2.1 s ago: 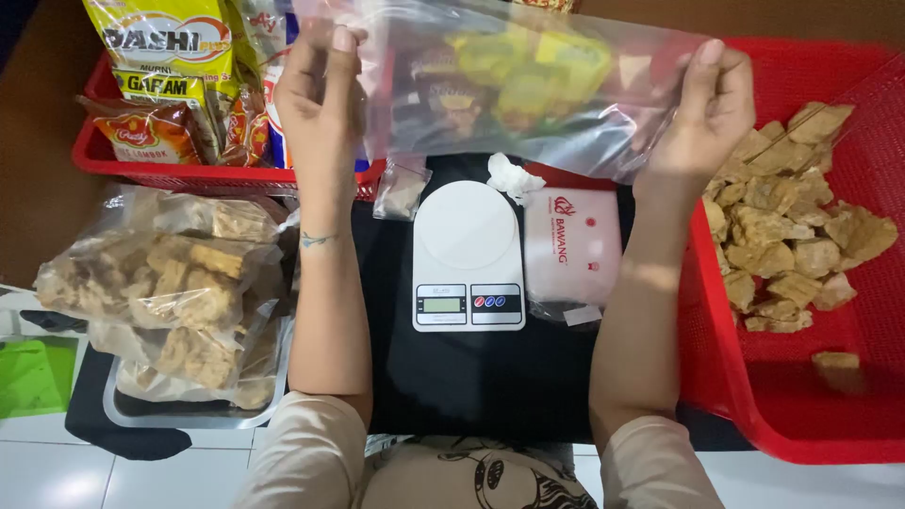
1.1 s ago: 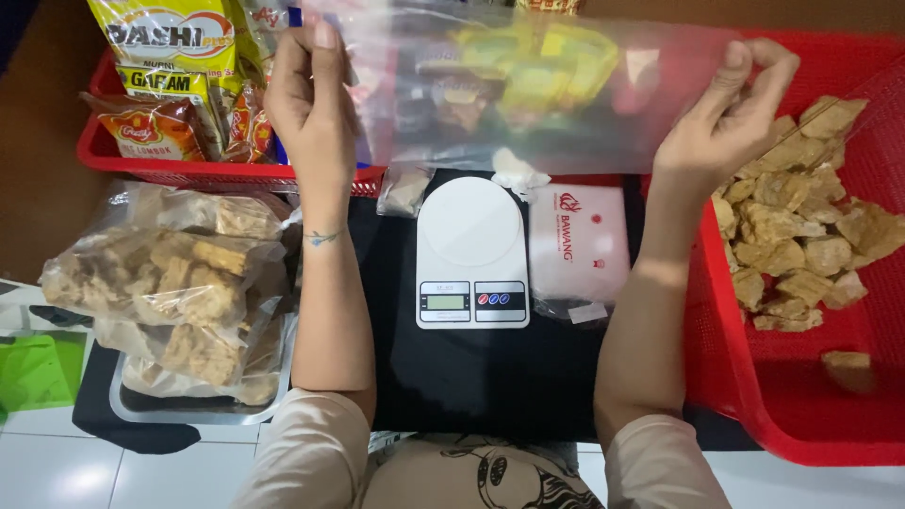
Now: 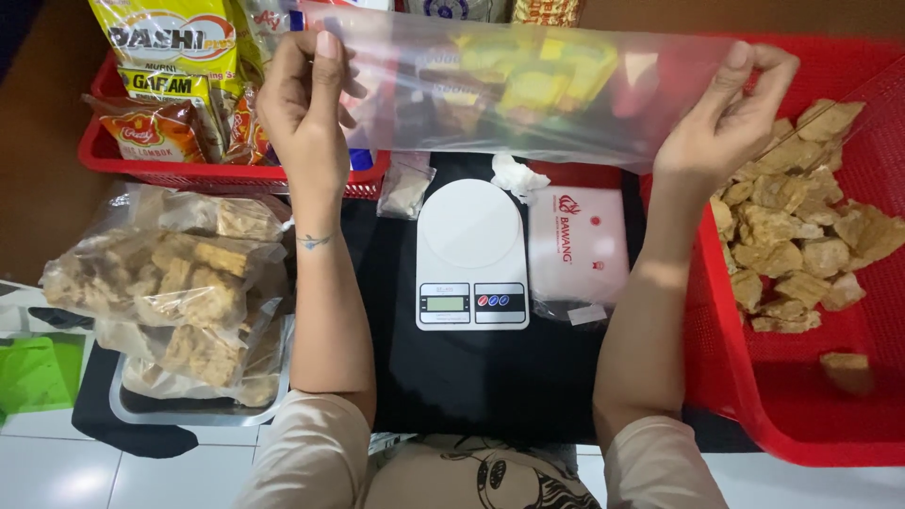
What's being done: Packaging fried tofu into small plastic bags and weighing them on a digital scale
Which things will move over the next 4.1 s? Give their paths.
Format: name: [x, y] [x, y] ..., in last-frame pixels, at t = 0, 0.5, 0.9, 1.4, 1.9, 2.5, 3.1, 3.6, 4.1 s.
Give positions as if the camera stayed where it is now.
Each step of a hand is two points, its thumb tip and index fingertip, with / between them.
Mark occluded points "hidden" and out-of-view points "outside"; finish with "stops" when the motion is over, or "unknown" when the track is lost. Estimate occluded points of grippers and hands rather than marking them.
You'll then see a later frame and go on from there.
small clear plastic bag: [523, 91] [473, 46] [500, 66] [470, 77] [529, 108] [520, 119] [516, 133] [521, 128] [515, 122]
left hand: [324, 44]/[342, 61] [302, 40]/[298, 38] [461, 90]/[452, 102] [498, 106]/[469, 97] [511, 126]/[498, 83] [464, 87]/[480, 66] [446, 94]/[447, 37] [491, 131]/[448, 49] [469, 97]/[426, 59]
right hand: [749, 54]/[731, 71] [758, 51]/[782, 25] [458, 148]/[504, 133] [516, 108]/[517, 108] [602, 74]/[600, 80] [569, 87]/[567, 75] [592, 100]/[584, 82] [613, 99]/[597, 66] [537, 133]/[587, 98]

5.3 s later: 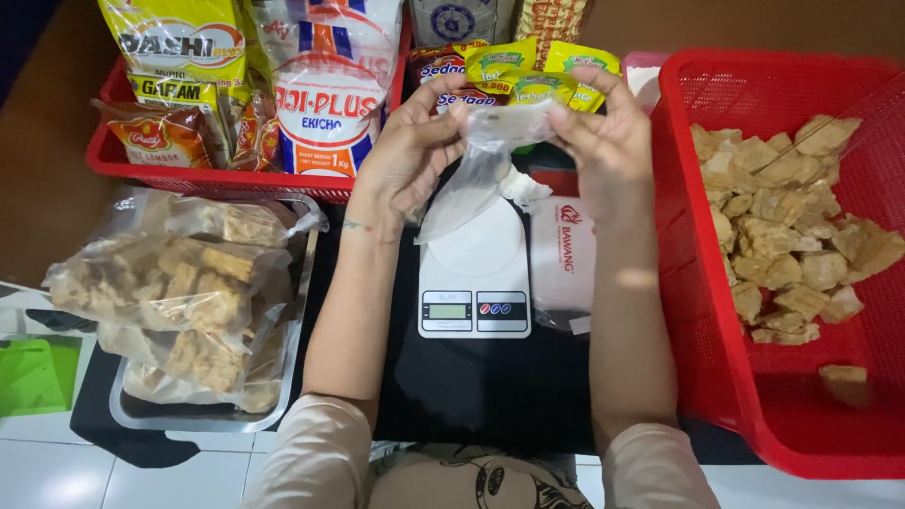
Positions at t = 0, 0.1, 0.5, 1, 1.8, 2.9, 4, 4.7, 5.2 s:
small clear plastic bag: [484, 156] [484, 154] [512, 130] [499, 133] [504, 131] [509, 132] [492, 178] [489, 175] [492, 203]
left hand: [464, 122]/[464, 83] [459, 119]/[455, 80] [475, 131]/[453, 89] [474, 117]/[438, 82] [483, 145]/[476, 130] [472, 121]/[463, 87] [452, 212]/[449, 214] [460, 209]/[464, 205] [470, 215]/[470, 186]
right hand: [551, 113]/[573, 72] [553, 119]/[569, 83] [596, 105]/[586, 92] [520, 122]/[547, 108] [556, 125]/[546, 115] [567, 116]/[571, 97] [521, 205]/[522, 199] [525, 202]/[521, 178] [531, 189]/[538, 161]

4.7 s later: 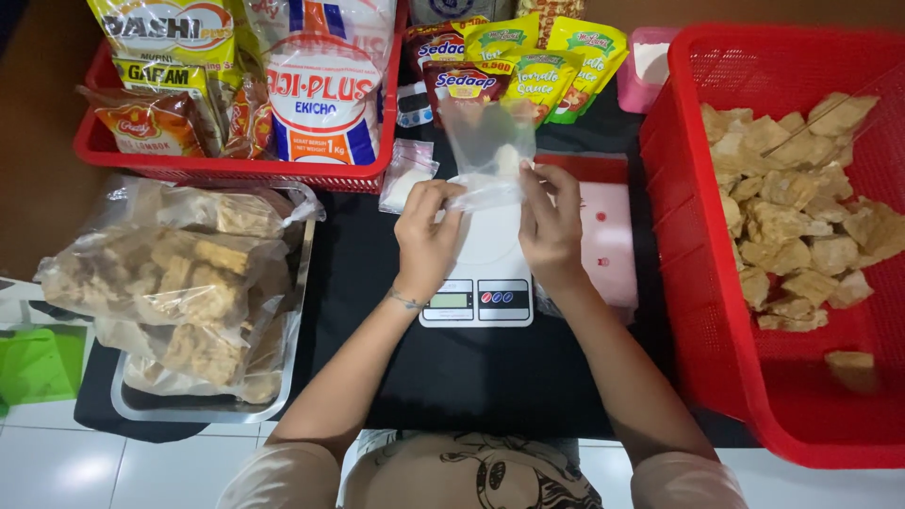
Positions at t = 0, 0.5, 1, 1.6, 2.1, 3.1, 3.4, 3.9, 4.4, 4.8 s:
small clear plastic bag: [489, 163] [493, 191] [482, 196] [485, 183] [489, 180] [485, 172] [493, 191] [488, 190] [469, 190] [482, 194]
left hand: [460, 199]/[463, 194] [470, 205]/[469, 174] [452, 204]/[439, 167] [459, 203]/[440, 155] [459, 198]/[464, 184] [454, 179]/[451, 166] [458, 197]/[460, 176] [446, 183]/[441, 157] [434, 187]/[435, 160] [463, 223]/[468, 191]
right hand: [526, 191]/[522, 167] [533, 177]/[541, 147] [525, 190]/[529, 158] [503, 208]/[523, 176] [510, 197]/[518, 179] [518, 186]/[512, 176] [518, 183]/[523, 158] [535, 180]/[540, 171] [486, 214]/[497, 185] [515, 200]/[523, 185]

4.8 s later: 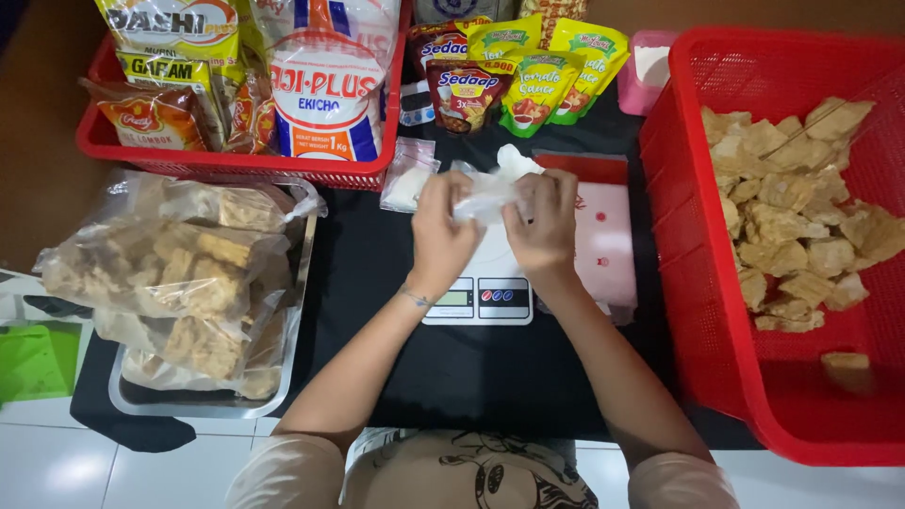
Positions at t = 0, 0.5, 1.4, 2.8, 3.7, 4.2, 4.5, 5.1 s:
small clear plastic bag: [485, 194] [512, 177] [495, 192] [494, 194] [480, 194] stops
left hand: [466, 222]/[471, 190] [483, 204]/[482, 198] [461, 195]/[463, 176] [461, 210]/[474, 194] [453, 199]/[474, 182] stops
right hand: [517, 200]/[525, 184] [555, 191]/[558, 195] [528, 182]/[544, 159] [522, 199]/[524, 174] [500, 206]/[487, 182] [492, 204]/[492, 203] [484, 209]/[491, 182] [492, 202]/[488, 186]

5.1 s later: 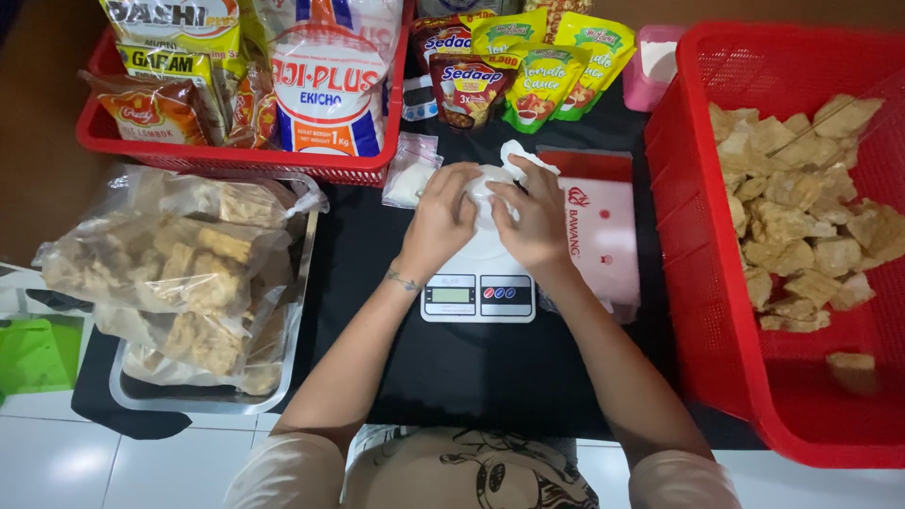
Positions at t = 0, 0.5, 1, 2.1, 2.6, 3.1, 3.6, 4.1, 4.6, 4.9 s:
golden fried tofu piece: [781, 222] [781, 222] [781, 222] [781, 222] [781, 222] [781, 222] [781, 222] [772, 226] [787, 215] [844, 201]
right hand: [495, 200]/[492, 183] [497, 208]/[489, 184] [495, 198]/[486, 181] [612, 216]/[610, 203] outside [837, 201]/[855, 197] [777, 231]/[808, 237] [765, 253]/[788, 244] [816, 219]/[814, 209] [872, 207]/[883, 226]

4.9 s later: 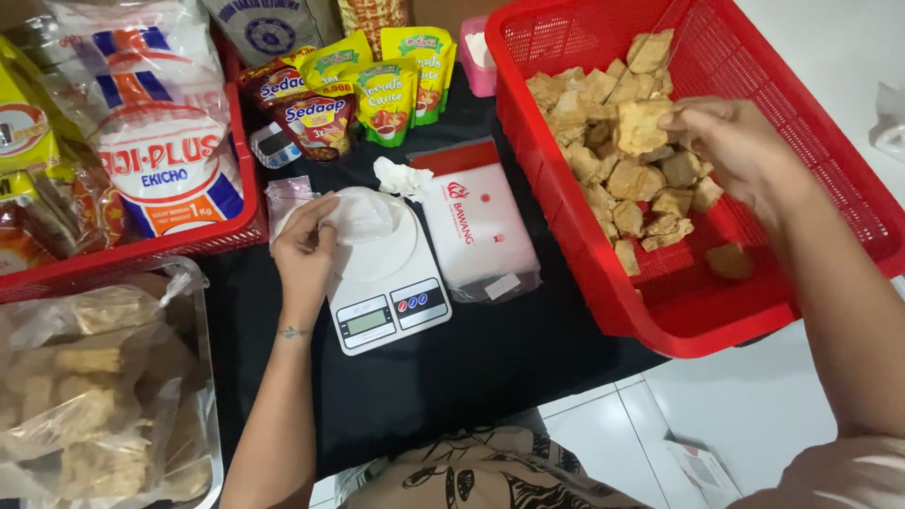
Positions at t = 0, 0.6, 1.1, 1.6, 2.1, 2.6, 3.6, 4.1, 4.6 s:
golden fried tofu piece: [643, 126] [539, 110] [409, 161] [355, 185] [353, 208] [366, 219] [361, 217] [363, 232] [368, 235]
right hand: [664, 124]/[676, 137] [566, 109]/[564, 103] [426, 154]/[421, 144] [366, 175]/[365, 158] [369, 210]/[363, 190] [376, 222]/[371, 204] [363, 204]/[356, 204] [348, 228]/[360, 189] [357, 233]/[364, 212]

